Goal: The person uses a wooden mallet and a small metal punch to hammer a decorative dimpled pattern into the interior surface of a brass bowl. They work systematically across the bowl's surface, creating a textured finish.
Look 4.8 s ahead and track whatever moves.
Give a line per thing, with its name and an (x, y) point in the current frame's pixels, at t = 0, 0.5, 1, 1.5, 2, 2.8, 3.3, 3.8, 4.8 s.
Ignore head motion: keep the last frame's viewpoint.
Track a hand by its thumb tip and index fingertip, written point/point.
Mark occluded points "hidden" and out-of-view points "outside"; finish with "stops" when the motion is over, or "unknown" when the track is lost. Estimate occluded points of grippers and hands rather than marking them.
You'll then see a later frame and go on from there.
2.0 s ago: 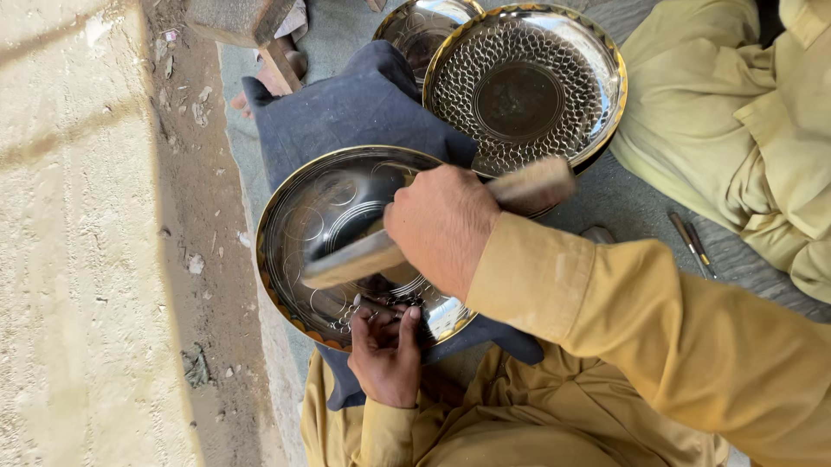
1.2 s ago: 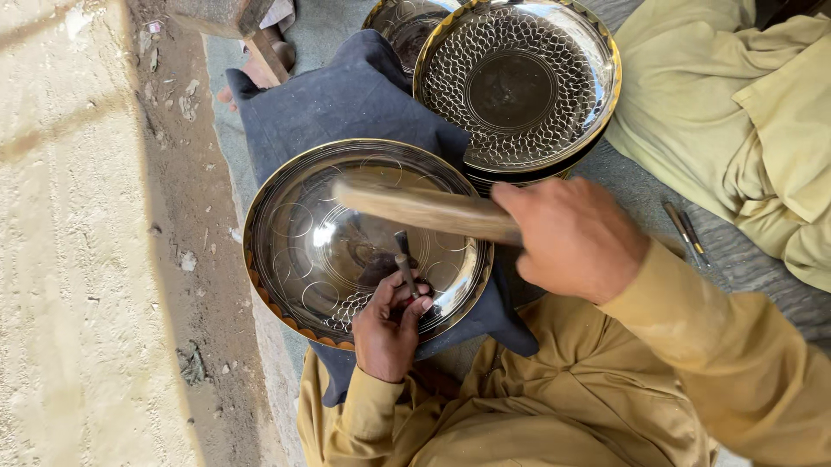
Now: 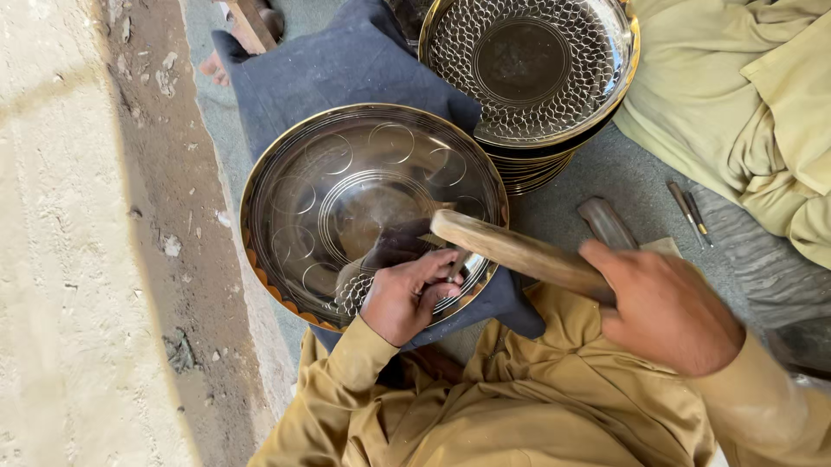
long wooden mallet stick: (571, 274) (564, 344) (583, 337) (600, 345) (587, 270) (569, 278) (595, 326) (562, 319) (569, 251)
small metal punch: (458, 263) (469, 301) (486, 308) (486, 298) (412, 250) (456, 263) (485, 293) (477, 288) (418, 258)
left hand: (452, 290)/(456, 251) (459, 317)/(476, 297) (462, 315)/(493, 299) (455, 305)/(486, 288) (434, 272)/(416, 241) (452, 286)/(455, 246) (457, 303)/(488, 282) (447, 294)/(490, 276) (432, 278)/(419, 249)
right hand: (600, 308)/(581, 243) (575, 365)/(580, 335) (567, 355)/(590, 340) (572, 348)/(602, 343) (577, 301)/(597, 263) (591, 313)/(588, 260) (582, 357)/(606, 340) (568, 343)/(577, 315) (582, 287)/(553, 232)

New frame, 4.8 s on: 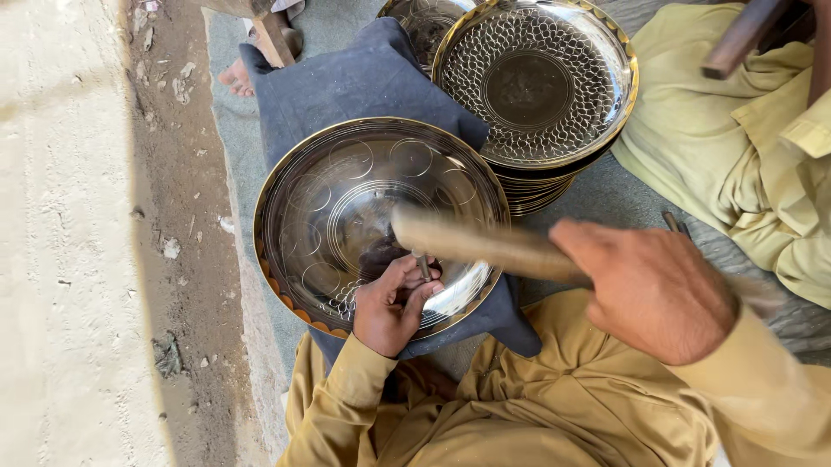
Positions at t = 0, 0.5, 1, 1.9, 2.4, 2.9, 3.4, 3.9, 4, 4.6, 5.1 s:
long wooden mallet stick: (571, 261) (577, 323) (550, 332) (578, 262) (539, 223) (576, 295) (538, 327) (567, 273) (544, 272) (533, 227) (549, 225)
small metal punch: (423, 266) (464, 278) (481, 298) (400, 250) (419, 262) (443, 272) (470, 291) (447, 265) (433, 266) (381, 265) (395, 269)
left hand: (436, 286)/(424, 257) (454, 298)/(471, 269) (446, 302)/(483, 292) (420, 274)/(401, 242) (428, 281)/(420, 253) (448, 283)/(454, 254) (441, 293)/(477, 283) (433, 280)/(448, 252) (432, 278)/(435, 251) (410, 276)/(392, 271) (415, 273)/(401, 264)
right hand: (583, 296)/(557, 242) (574, 349)/(587, 322) (550, 357)/(563, 333) (579, 293)/(598, 246) (572, 253)/(560, 199) (579, 327)/(589, 292) (539, 353)/(553, 322) (556, 299)/(570, 267) (566, 302)/(566, 254) (554, 259)/(541, 202) (549, 232)/(523, 208)

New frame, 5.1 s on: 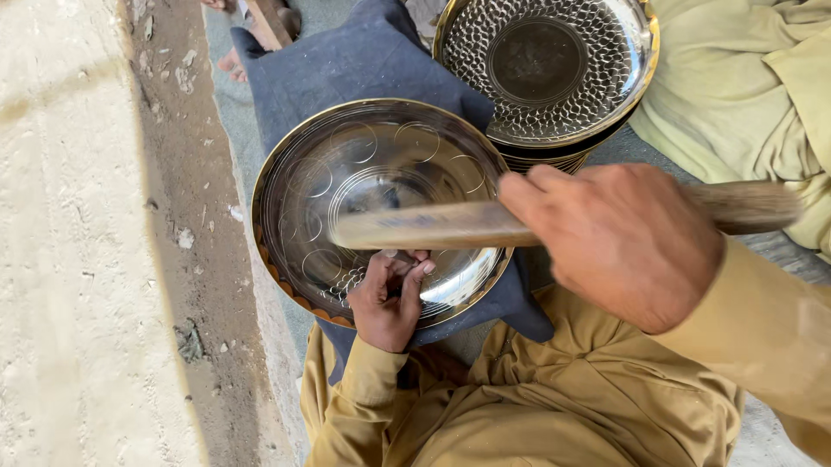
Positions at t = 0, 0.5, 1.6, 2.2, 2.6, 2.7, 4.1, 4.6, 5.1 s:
long wooden mallet stick: (565, 218) (579, 247) (568, 272) (582, 227) (512, 178) (531, 203) (568, 335) (719, 289) (613, 158)
small metal punch: (403, 261) (424, 254) (439, 256) (408, 259) (402, 259) (399, 268) hidden hidden hidden
shiny brass-rimmed bowl, partly patterned: (383, 214) (383, 214) (383, 214) (383, 214) (383, 214) (383, 214) (383, 214) (383, 214) (418, 246)
left hand: (423, 265)/(409, 256) (433, 261)/(428, 250) (427, 268)/(445, 237) (428, 290)/(409, 248) (431, 281)/(404, 254) (431, 278)/(404, 263) (361, 367)/(344, 326) (313, 337)/(311, 324) (379, 342)/(378, 341)
right hand: (565, 226)/(536, 200) (589, 289)/(574, 223) (568, 302)/(580, 268) (569, 265)/(592, 221) (542, 218)/(526, 160) (492, 211)/(487, 196) (561, 323)/(552, 297) (697, 314)/(714, 278) (551, 203)/(570, 172)

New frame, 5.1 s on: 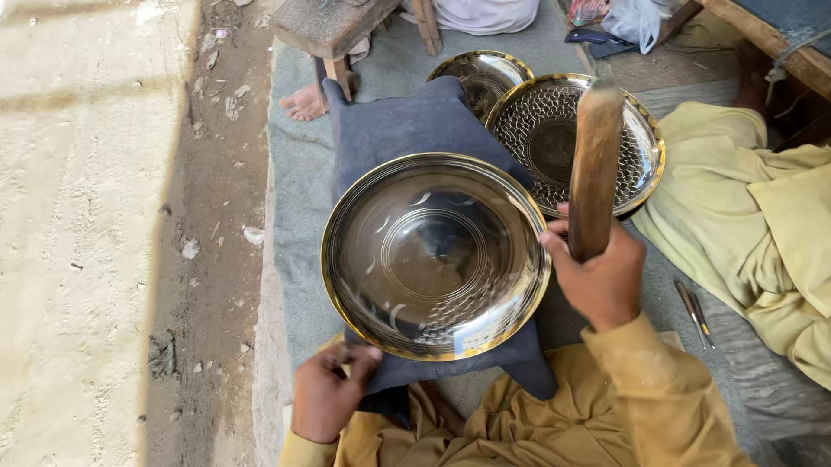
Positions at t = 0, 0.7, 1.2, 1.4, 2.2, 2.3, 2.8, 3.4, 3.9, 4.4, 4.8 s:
long wooden mallet stick: (592, 208) (535, 253) (557, 340) (557, 343) (530, 270) (519, 257) (544, 258) (556, 333) (567, 350) (538, 271) (449, 253)
small metal punch: hidden (366, 304) (436, 282) (452, 299) (404, 291) (402, 290) (392, 287) (458, 283) (471, 301) (418, 278) hidden
shiny brass-rimmed bowl, partly patterned: (435, 256) (407, 254) (400, 231) stops
left hand: (367, 361)/(365, 361) (394, 330)/(373, 310) (437, 306)/(445, 266) (440, 317)/(466, 282) (422, 295)/(412, 282) (418, 294)/(400, 290) (421, 295)/(405, 293) (444, 303)/(461, 272) (426, 300)/(472, 291) (417, 296)/(420, 272) (402, 291)/(386, 295)
right hand: (543, 237)/(559, 216) (513, 276)/(535, 260) (534, 366)/(558, 351) (543, 365)/(564, 335) (536, 288)/(518, 255) (514, 260)/(501, 240) (534, 257)/(521, 240) (540, 360)/(562, 329) (537, 365)/(552, 343) (548, 303)/(549, 271) (477, 249)/(469, 232)

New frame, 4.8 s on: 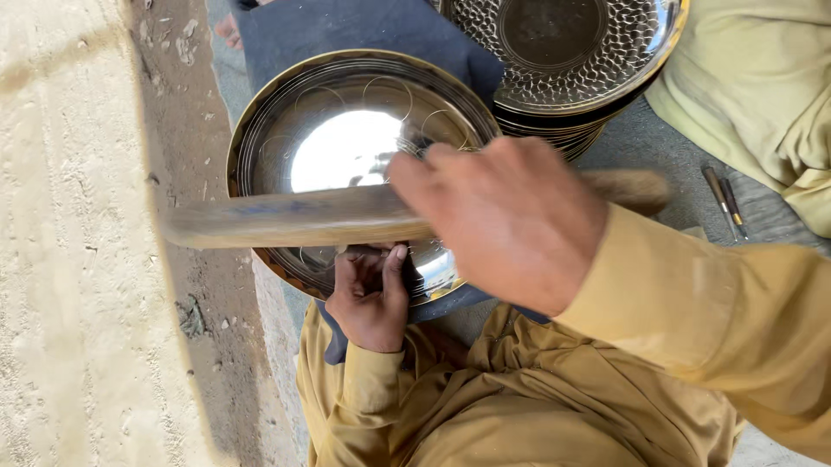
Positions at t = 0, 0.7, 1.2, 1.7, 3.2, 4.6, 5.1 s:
long wooden mallet stick: (422, 211) (528, 178) (533, 206) (554, 257) (481, 199) (556, 245) (564, 292)
small metal punch: hidden hidden (391, 234) (439, 243) hidden (440, 244) (444, 239)
left hand: (397, 248)/(378, 254) (402, 247)/(372, 233) (413, 249)/(404, 233) (421, 255)/(444, 225) (402, 260)/(380, 251) (439, 262)/(449, 231) (438, 259)/(452, 228)
right hand: (459, 201)/(446, 180) (444, 199)/(448, 169) (575, 223)/(553, 185) (573, 288)/(573, 242) (437, 230)/(444, 202) (575, 279)/(580, 241) (541, 309)/(566, 304)

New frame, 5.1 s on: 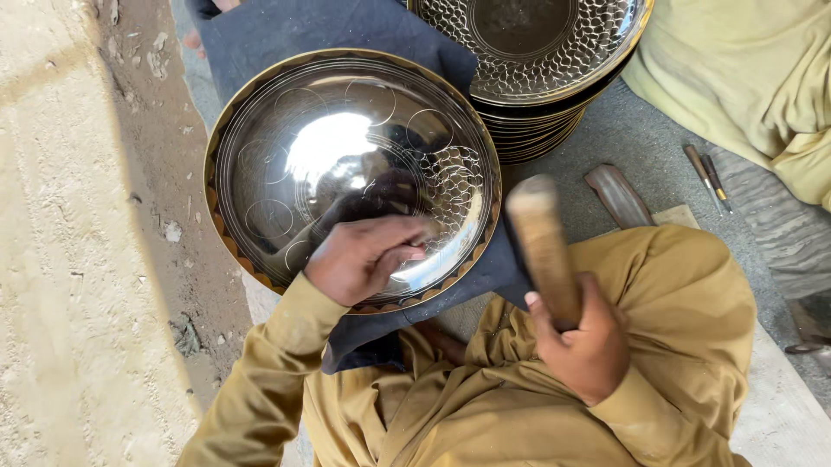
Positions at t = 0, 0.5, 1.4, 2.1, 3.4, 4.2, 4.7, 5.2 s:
long wooden mallet stick: (554, 279) (574, 284) (443, 203) (515, 187) (553, 313) (589, 260) (546, 268) (562, 259)
small metal punch: (426, 235) (454, 253) hidden (371, 244) (475, 275) (409, 211) (432, 227) (433, 235)
left hand: (422, 256)/(432, 223) (414, 268)/(455, 242) (382, 257)/(366, 259) (405, 249)/(384, 248) (430, 264)/(479, 261) (414, 238)/(419, 194) (399, 243)/(441, 214) (401, 250)/(442, 217)
right hand: (532, 297)/(557, 290) (542, 298)/(568, 281) (449, 208)/(431, 181) (553, 207)/(530, 158) (548, 321)/(564, 297) (561, 293)/(592, 276) (559, 290)/(576, 258) (545, 290)/(557, 264)

